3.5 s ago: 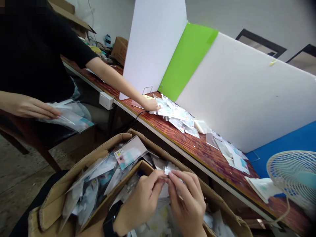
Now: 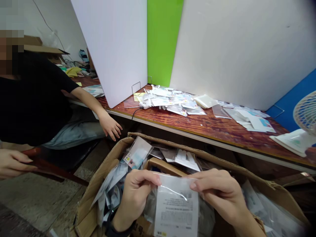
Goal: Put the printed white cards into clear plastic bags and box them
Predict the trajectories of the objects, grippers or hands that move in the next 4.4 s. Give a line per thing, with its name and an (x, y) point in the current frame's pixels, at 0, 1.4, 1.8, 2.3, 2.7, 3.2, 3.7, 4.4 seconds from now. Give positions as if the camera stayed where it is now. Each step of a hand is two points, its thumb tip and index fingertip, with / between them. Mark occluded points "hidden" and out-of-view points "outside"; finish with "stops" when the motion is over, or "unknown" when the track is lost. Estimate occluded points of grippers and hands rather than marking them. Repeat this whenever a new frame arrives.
printed white card in clear bag: (177, 209) (175, 191) (178, 187) (183, 203) (202, 168) (168, 154) stops
left hand: (155, 179)/(159, 184) (161, 178)/(163, 178) (172, 176)/(166, 170) (165, 174)/(163, 168) (151, 165)/(153, 154) (149, 159)/(151, 152) (155, 158)/(161, 158) (153, 158)/(158, 155)
right hand: (198, 189)/(191, 192) (193, 179)/(187, 175) (174, 175)/(180, 173) (191, 177)/(179, 178) (223, 163)/(214, 151) (187, 165)/(182, 151) (177, 128)/(175, 126) (177, 116)/(177, 115)

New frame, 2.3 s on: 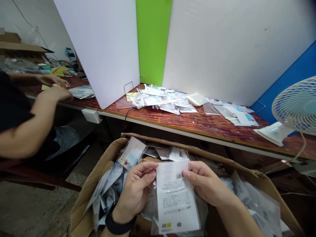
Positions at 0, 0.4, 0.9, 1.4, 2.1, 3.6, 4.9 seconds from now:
printed white card in clear bag: (176, 197) (192, 163) (161, 152) (161, 152) (161, 152) hidden hidden
printed white card in clear bag: hidden hidden hidden hidden (177, 107) hidden outside
left hand: (158, 171)/(156, 165) (144, 164)/(145, 153) (143, 159)/(145, 151) (149, 157)/(155, 157) (147, 157)/(152, 154) outside/(228, 227) (154, 227)/(154, 218)
right hand: (182, 172)/(171, 174) (211, 156)/(202, 146) (179, 162)/(175, 148) (170, 126)/(168, 125) (170, 115)/(170, 113) unknown

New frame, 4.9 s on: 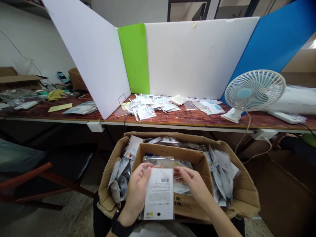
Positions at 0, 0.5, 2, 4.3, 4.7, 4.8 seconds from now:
printed white card in clear bag: (159, 193) outside outside hidden hidden hidden
printed white card in clear bag: (146, 113) (146, 113) (146, 113) (143, 118) (137, 144) (139, 153)
left hand: (152, 166)/(152, 167) (165, 213)/(169, 209) outside/(163, 218) (123, 138)/(118, 124) (117, 143)/(120, 133) (124, 139)/(131, 135)
right hand: (177, 169)/(172, 174) (186, 212)/(180, 205) outside (135, 121)/(135, 119) (137, 125)/(138, 116) (139, 133)/(141, 116)

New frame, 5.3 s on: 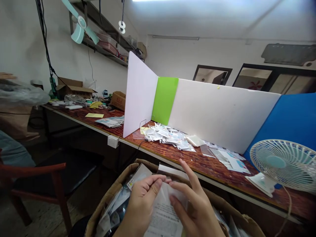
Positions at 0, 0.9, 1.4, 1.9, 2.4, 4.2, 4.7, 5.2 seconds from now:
printed white card in clear bag: (166, 211) outside outside outside outside (207, 197) hidden hidden
printed white card in clear bag: hidden hidden hidden hidden hidden hidden (181, 144) (174, 179)
left hand: (164, 175)/(168, 177) (180, 218)/(178, 204) (142, 206)/(139, 203) outside outside unknown
right hand: (177, 195)/(169, 186) (197, 199)/(194, 206) outside outside outside (209, 192)/(206, 186) (172, 147)/(174, 143) (185, 156)/(185, 155)

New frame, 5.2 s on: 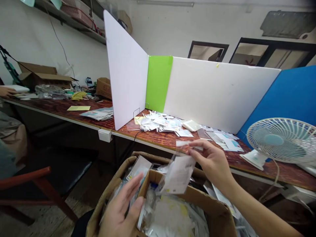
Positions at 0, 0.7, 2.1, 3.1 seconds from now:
printed white card in clear bag: (178, 174) outside outside outside
left hand: (153, 193)/(148, 172) (189, 198)/(193, 194) (186, 234)/(188, 215) outside
right hand: (189, 147)/(188, 146) (220, 232)/(206, 220) (224, 208)/(224, 217) outside

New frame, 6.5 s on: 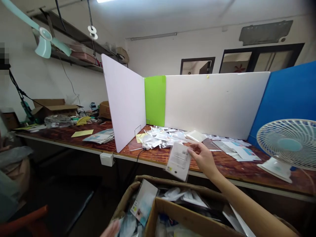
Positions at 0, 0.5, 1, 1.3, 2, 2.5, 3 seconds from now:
printed white card in clear bag: (179, 161) outside hidden hidden outside hidden hidden
right hand: (188, 148)/(189, 147) (213, 219)/(201, 214) outside outside outside outside unknown

